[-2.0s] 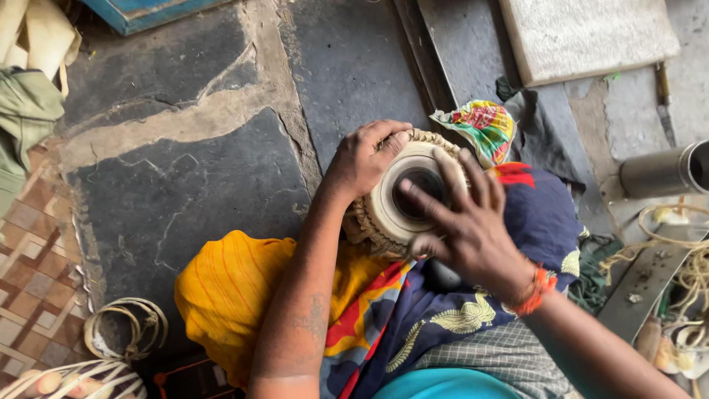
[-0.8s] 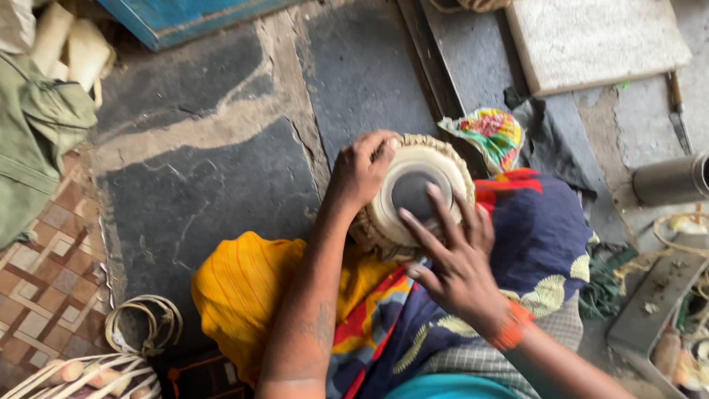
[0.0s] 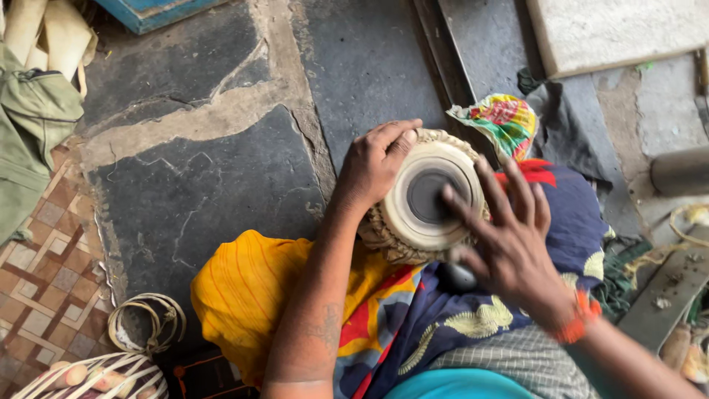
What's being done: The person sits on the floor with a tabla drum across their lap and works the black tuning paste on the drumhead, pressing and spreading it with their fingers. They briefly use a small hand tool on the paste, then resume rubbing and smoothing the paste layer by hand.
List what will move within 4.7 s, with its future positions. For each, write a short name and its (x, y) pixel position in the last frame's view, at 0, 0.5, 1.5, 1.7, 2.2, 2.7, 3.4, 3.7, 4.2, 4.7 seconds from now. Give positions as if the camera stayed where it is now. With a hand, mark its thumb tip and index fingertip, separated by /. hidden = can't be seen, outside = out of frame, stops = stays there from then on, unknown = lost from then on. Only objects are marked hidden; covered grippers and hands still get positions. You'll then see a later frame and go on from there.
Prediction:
left hand: (410, 131)/(415, 121) (408, 134)/(414, 123) (412, 132)/(417, 127) (411, 129)/(416, 123) (413, 130)/(417, 124) (397, 133)/(398, 127) (398, 133)/(406, 124) (398, 134)/(407, 125) (380, 139)/(377, 136) (400, 135)/(409, 128)
right hand: (440, 248)/(436, 191) (427, 258)/(423, 200) (428, 255)/(417, 198) (439, 254)/(437, 196) (426, 262)/(427, 203) (416, 239)/(425, 190) (433, 242)/(431, 184) (425, 240)/(419, 186) (431, 231)/(426, 177) (425, 246)/(411, 194)

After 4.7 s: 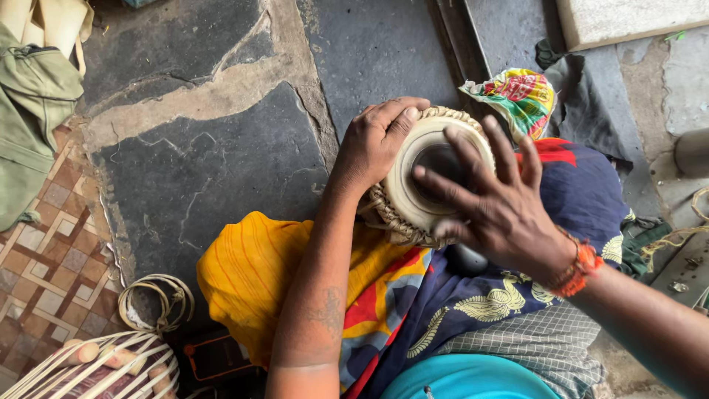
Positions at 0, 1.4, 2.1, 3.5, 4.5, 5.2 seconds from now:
left hand: (413, 110)/(422, 102) (415, 109)/(423, 108) (417, 110)/(423, 106) (416, 109)/(426, 99) (390, 116)/(388, 108) (411, 114)/(420, 104)
right hand: (438, 226)/(424, 172) (439, 248)/(439, 183) (433, 255)/(420, 194) (437, 213)/(429, 161) (435, 214)/(434, 158) (438, 216)/(436, 162)

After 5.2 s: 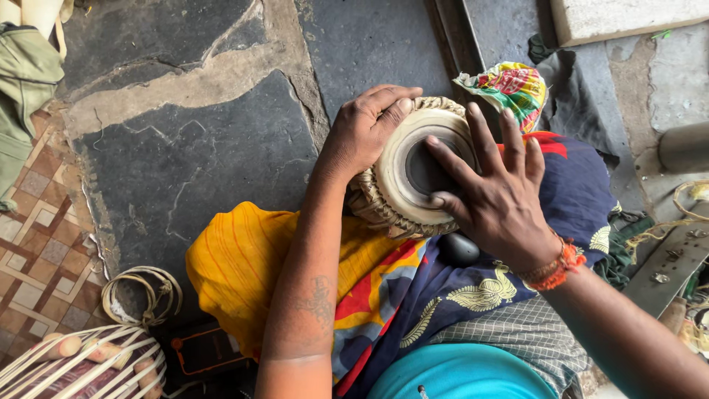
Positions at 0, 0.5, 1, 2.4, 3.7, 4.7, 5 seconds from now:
left hand: (407, 100)/(416, 90) (385, 102)/(374, 95) (411, 99)/(418, 89) (394, 101)/(399, 101) (399, 101)/(393, 84) (400, 99)/(399, 99) (397, 100)/(396, 99)
right hand: (434, 203)/(432, 148) (434, 211)/(430, 153) (425, 208)/(415, 152) (419, 240)/(428, 178) (454, 178)/(459, 128) (416, 233)/(423, 173) (417, 220)/(425, 163)

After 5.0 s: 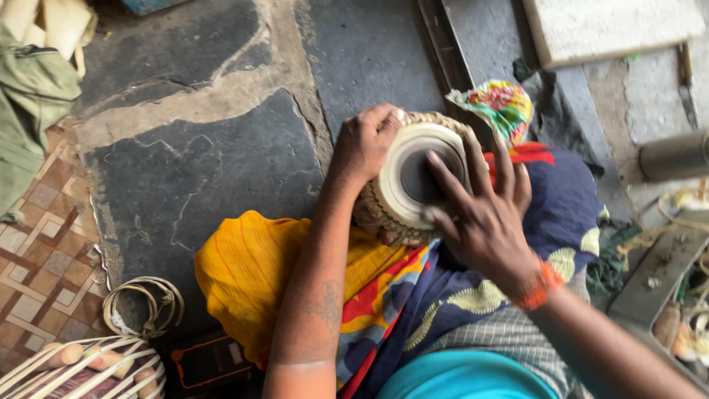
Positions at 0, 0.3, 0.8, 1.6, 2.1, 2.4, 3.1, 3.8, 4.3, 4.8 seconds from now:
small tabla drum with black paste centre: (421, 178) (420, 178) (413, 178) (417, 164) (398, 174) (409, 166) (411, 161) (412, 164) stops
left hand: (397, 111)/(396, 111) (396, 112)/(394, 112) (389, 108)/(391, 107) (401, 109)/(399, 95) (381, 112)/(359, 114) (396, 107)/(390, 97) (393, 109)/(387, 94) (406, 115)/(406, 94) (408, 119)/(406, 96) (411, 121)/(407, 97)
right hand: (420, 219)/(426, 166) (413, 222)/(417, 170) (410, 230)/(415, 172) (414, 218)/(425, 157) (410, 236)/(418, 173) (415, 226)/(425, 164) (416, 208)/(412, 150) (417, 209)/(426, 148) (414, 220)/(418, 159) (427, 221)/(404, 177)

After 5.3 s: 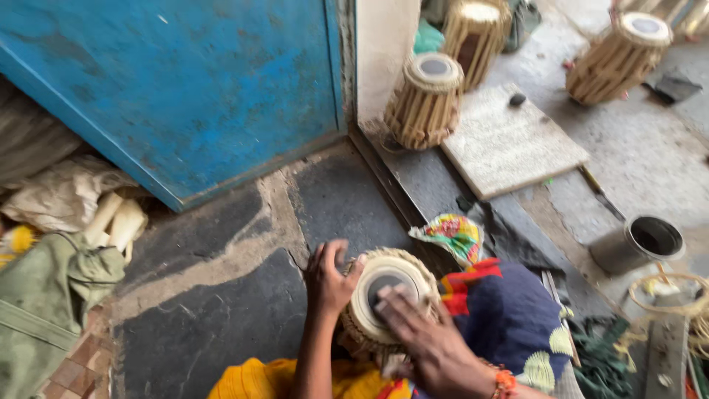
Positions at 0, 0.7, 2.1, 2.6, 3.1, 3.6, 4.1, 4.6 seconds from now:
small tabla drum with black paste centre: (385, 301) (386, 303) (393, 298) (389, 295) (391, 293) (392, 301) (401, 300) (417, 295)
left hand: (360, 257)/(343, 247) (362, 261)/(364, 248) (361, 261)/(356, 262) (358, 261)/(348, 247) (358, 262)/(343, 270) (363, 259)/(362, 251) (352, 257)/(359, 242) (368, 257)/(377, 246)
right hand: (392, 356)/(383, 297) (392, 362)/(386, 303) (387, 347)/(382, 292) (407, 363)/(377, 311) (396, 377)/(385, 310) (403, 337)/(379, 292) (388, 252)/(386, 213) (367, 389)/(327, 353)

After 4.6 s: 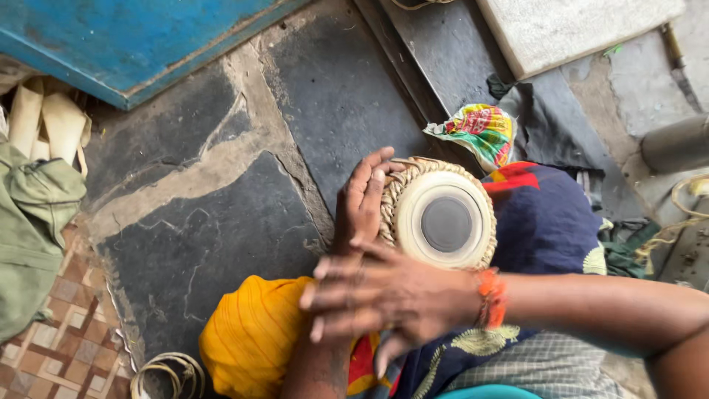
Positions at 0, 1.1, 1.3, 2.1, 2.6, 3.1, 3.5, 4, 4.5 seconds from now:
small tabla drum with black paste centre: (436, 217) (414, 223) (383, 223) (392, 224) (400, 221) (387, 211) (402, 224) (383, 217) (398, 221)
dark green rag: (626, 248) (626, 248) (626, 248) (626, 248) (626, 248) (626, 248) (626, 248) (621, 276) (650, 254)
left hand: (377, 172)/(387, 155) (352, 173)/(360, 160) (340, 173)/(344, 158) (350, 180)/(347, 170) (414, 176)/(388, 131) (393, 179)/(389, 137) (425, 200)/(407, 150) (440, 203)/(424, 148) (427, 204)/(422, 153)
right hand: (381, 333)/(333, 304) (431, 165)/(431, 116) (557, 130)/(571, 95) unknown

